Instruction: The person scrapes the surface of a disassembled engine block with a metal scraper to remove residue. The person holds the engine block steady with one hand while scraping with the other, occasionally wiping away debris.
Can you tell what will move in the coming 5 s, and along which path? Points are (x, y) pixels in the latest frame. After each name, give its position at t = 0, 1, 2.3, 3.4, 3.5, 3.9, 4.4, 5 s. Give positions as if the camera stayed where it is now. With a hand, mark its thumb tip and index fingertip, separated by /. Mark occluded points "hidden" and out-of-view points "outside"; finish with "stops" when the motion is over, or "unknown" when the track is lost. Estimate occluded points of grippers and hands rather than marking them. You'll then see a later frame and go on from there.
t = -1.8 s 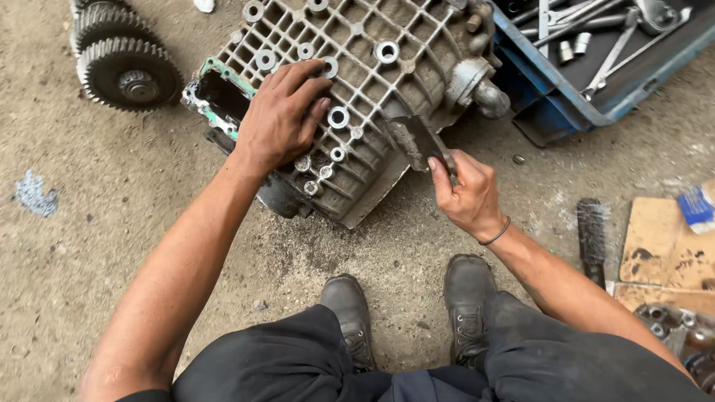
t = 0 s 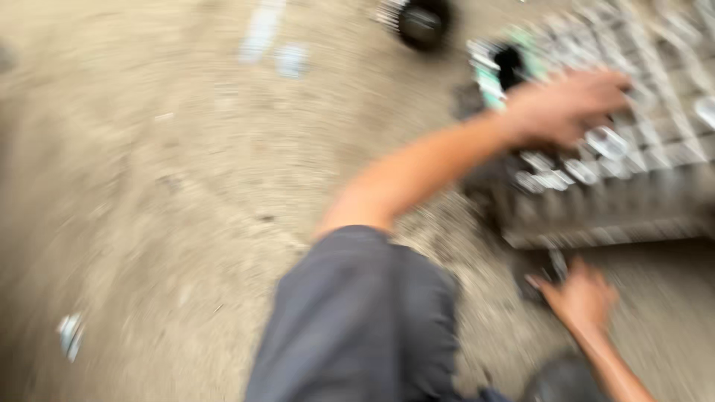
flat metal scraper: (541, 272) hidden (616, 216) (614, 217) (617, 215) (621, 214) (633, 213) (635, 213)
left hand: (594, 125)/(637, 104) (579, 136)/(612, 105) (578, 136)/(587, 116) (568, 131)/(581, 110) (569, 132)/(582, 110) (569, 132)/(579, 111) (572, 134)/(583, 113) (573, 132)/(584, 114)
right hand: (530, 278)/(563, 271) outside (625, 227)/(641, 196) (620, 216)/(631, 195) (624, 213)/(631, 200) (634, 211)/(642, 204) (641, 208)/(650, 197) (647, 210)/(647, 203)

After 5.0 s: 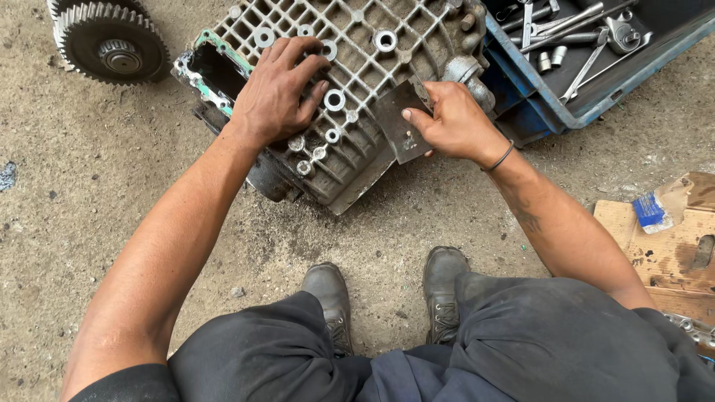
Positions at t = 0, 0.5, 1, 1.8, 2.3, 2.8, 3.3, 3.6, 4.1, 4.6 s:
flat metal scraper: (403, 122) (403, 118) (398, 121) (391, 123) (383, 121) (402, 121) (403, 121) (406, 119) (398, 119) (396, 125)
right hand: (407, 115)/(405, 109) (408, 112)/(418, 107) (409, 116)/(403, 102) (406, 123)/(388, 101) (403, 116)/(384, 95) (411, 122)/(396, 104) (415, 126)/(401, 109) (414, 122)/(399, 106) (415, 116)/(408, 111) (405, 143)/(400, 116)

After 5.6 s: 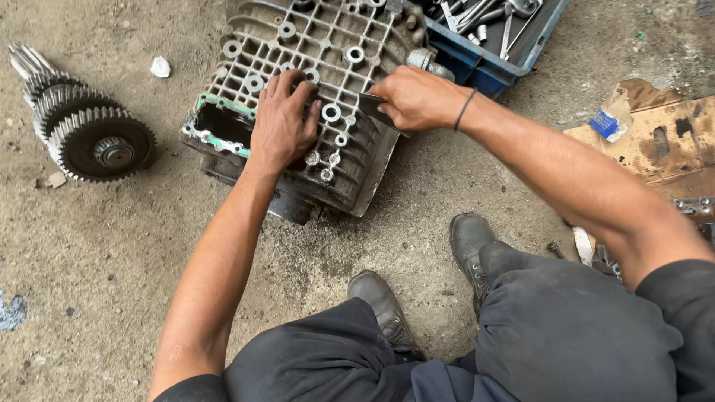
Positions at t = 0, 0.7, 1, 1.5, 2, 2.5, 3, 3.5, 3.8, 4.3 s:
flat metal scraper: (375, 109) (371, 107) (373, 106) (372, 115) (365, 114) (377, 110) (378, 106) (376, 118) (455, 92) (443, 107)
left hand: (319, 105)/(311, 91) (314, 104)/(309, 88) (313, 103)/(308, 92) (316, 109)/(312, 96) (317, 120)/(310, 101) (313, 151)/(300, 130) (349, 163)/(319, 123) (355, 156)/(327, 128) (349, 129)/(326, 110) (336, 85)/(322, 50)
right hand: (387, 107)/(377, 102) (384, 102)/(373, 99) (385, 104)/(373, 98) (397, 102)/(360, 93) (385, 113)/(363, 112) (390, 121)/(385, 120) (392, 116)/(386, 115) (400, 115)/(388, 120) (469, 102)/(466, 91) (444, 107)/(444, 106)

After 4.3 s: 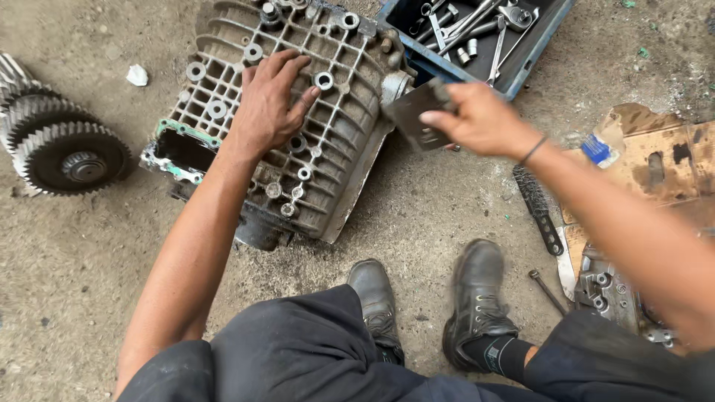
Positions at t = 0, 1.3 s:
flat metal scraper: (422, 115) (373, 117)
right hand: (422, 115)/(424, 114) (377, 116)/(378, 106)

